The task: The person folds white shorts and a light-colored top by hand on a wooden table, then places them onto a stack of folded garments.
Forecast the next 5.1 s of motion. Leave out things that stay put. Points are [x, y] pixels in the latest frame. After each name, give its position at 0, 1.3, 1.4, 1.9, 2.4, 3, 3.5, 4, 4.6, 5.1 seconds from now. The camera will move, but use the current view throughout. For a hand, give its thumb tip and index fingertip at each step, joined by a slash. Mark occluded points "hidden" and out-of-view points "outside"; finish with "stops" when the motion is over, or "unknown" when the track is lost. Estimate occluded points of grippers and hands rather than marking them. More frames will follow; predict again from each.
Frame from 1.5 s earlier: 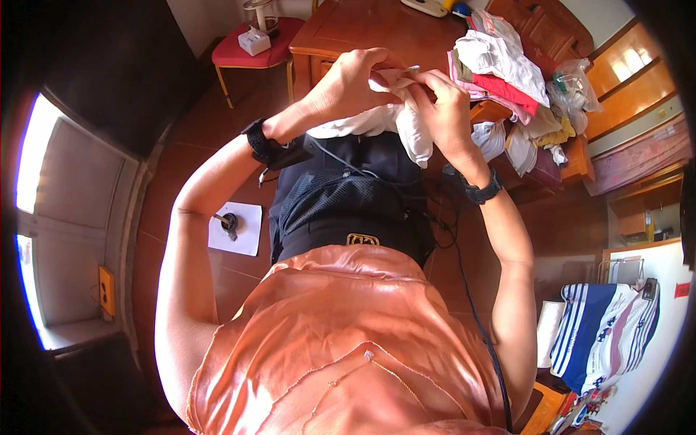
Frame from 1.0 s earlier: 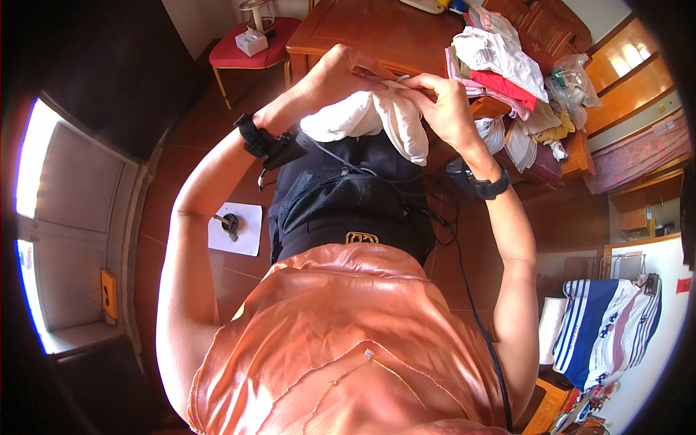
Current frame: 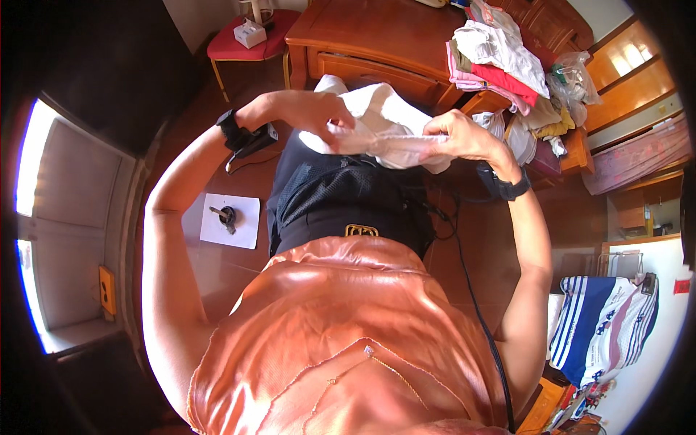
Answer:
white shorts: [378, 125] [397, 36] [401, 23] outside [398, 11] [402, 17] [402, 20] [406, 25] [418, 23] [441, 13]
left hand: [338, 146]/[348, 126] outside outside outside outside outside outside outside outside outside
right hand: [425, 155]/[433, 139] [498, 26]/[499, 20] [509, 8]/[510, 1] outside outside outside [500, 4]/[505, 3] [497, 9]/[501, 14] [516, 2]/[518, 6] outside

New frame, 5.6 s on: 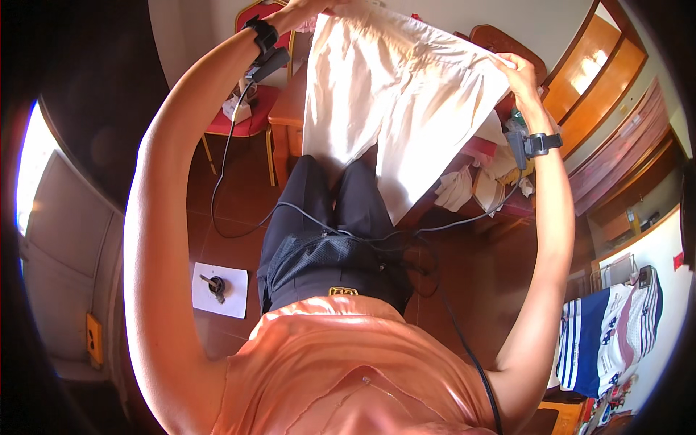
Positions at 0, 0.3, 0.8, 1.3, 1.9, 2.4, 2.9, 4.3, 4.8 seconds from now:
white shorts: [400, 96] [395, 101] [385, 107] [374, 111] [370, 129] [387, 106] [445, 114] [456, 102] [465, 143]
left hand: [341, 0]/outside [342, 11]/[342, 6] [338, 31]/[335, 33] [365, 40]/[366, 40] [387, 78]/[393, 53] outside/[424, 7] outside unknown
right hand: [493, 57]/[493, 54] [482, 63]/[480, 64] [469, 67]/[461, 68] [438, 60]/[434, 61] [403, 60]/[392, 59] [451, 82]/[448, 71] [553, 64]/[560, 47] [538, 67]/[533, 57] [557, 88]/[545, 84]

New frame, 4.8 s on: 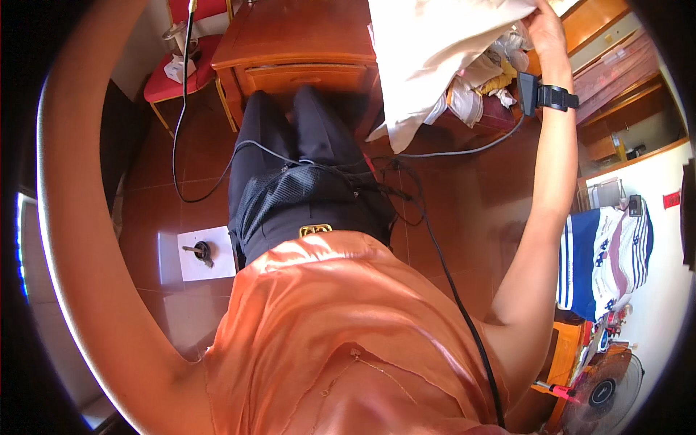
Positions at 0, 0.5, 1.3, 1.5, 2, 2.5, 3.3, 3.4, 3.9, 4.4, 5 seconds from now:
white shorts: [430, 49] [405, 58] [347, 39] [331, 42] [302, 44] [300, 51] [302, 56] [302, 56] [301, 56] [297, 42] [287, 44]
right hand: outside [490, 33]/[490, 32] [413, 33]/[408, 31] [392, 23]/[391, 25] [360, 37]/[363, 43] [354, 43]/[358, 52] [353, 42]/[355, 49] [353, 43]/[356, 49] [352, 43]/[354, 50] [345, 46]/[344, 50] [337, 41]/[339, 43]

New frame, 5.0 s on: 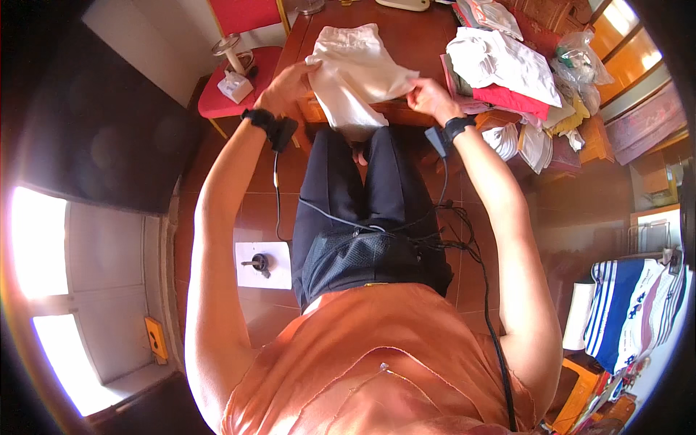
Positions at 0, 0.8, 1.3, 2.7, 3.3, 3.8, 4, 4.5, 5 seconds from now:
white shorts: [357, 76] [357, 63] [359, 70] [363, 77] [365, 85] [370, 63] [371, 62] [374, 52] [369, 82]
left hand: [318, 56]/[330, 59] [304, 17]/[306, 17] [285, 12]/[294, 1] [296, 3]/outside outside outside outside outside [346, 35]/[352, 28]
right hand: [410, 74]/[413, 75] [420, 24]/[415, 10] outside outside outside outside outside outside [377, 19]/[380, 10]

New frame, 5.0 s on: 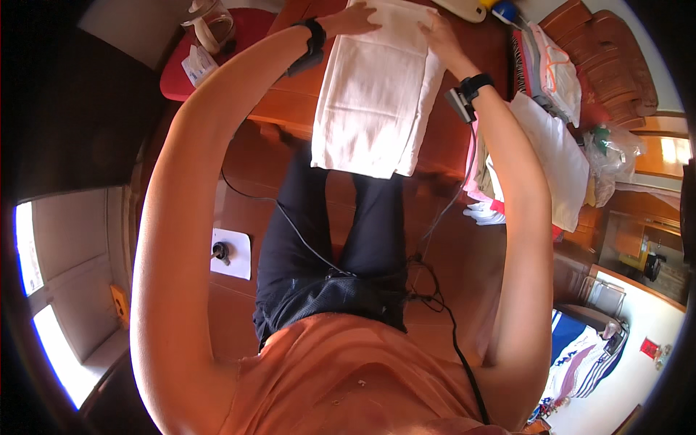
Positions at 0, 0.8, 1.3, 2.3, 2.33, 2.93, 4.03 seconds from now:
white shorts: [377, 92] [369, 117] [373, 108] [381, 82] [381, 82] [379, 95] [377, 100]
left hand: [368, 22]/[378, 14] [383, 52]/[372, 29] [385, 52]/[376, 29] [329, 136]/[331, 138] [328, 136]/[331, 137] [325, 132]/[334, 132] [322, 136]/[321, 132]
right hand: [417, 18]/[425, 6] [385, 56]/[399, 37] [364, 102]/[372, 74] [368, 97]/[379, 74] [368, 100]/[380, 77] [392, 157]/[388, 148] [386, 157]/[384, 155]

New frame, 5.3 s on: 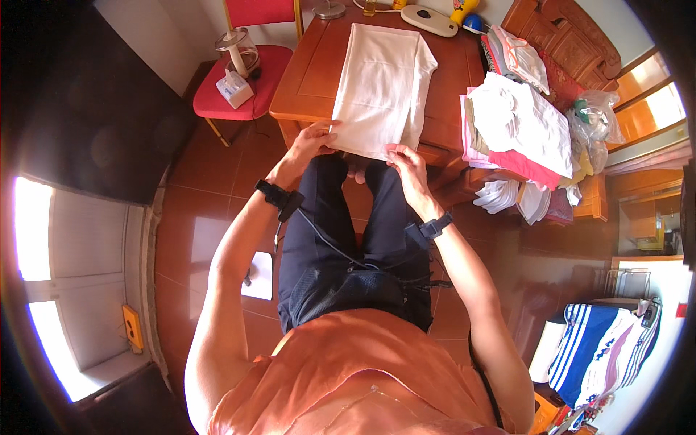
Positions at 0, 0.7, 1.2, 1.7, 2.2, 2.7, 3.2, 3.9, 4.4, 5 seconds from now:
left hand: [334, 132]/[337, 121] [332, 134]/[337, 122] [343, 104]/[343, 100] [345, 88]/[343, 85] [346, 99]/[341, 91] [345, 117]/[350, 102] [345, 124]/[354, 119] [328, 124]/[331, 124] [351, 140]/[347, 146] [349, 66]/[361, 64]
right hand: [390, 151]/[388, 144] [398, 142]/[402, 136] [404, 114]/[407, 109] [398, 96]/[408, 86] [392, 104]/[400, 90] [394, 111]/[404, 83] [404, 118]/[404, 88] [427, 132]/[422, 117] [418, 131]/[421, 125] [413, 90]/[405, 94]

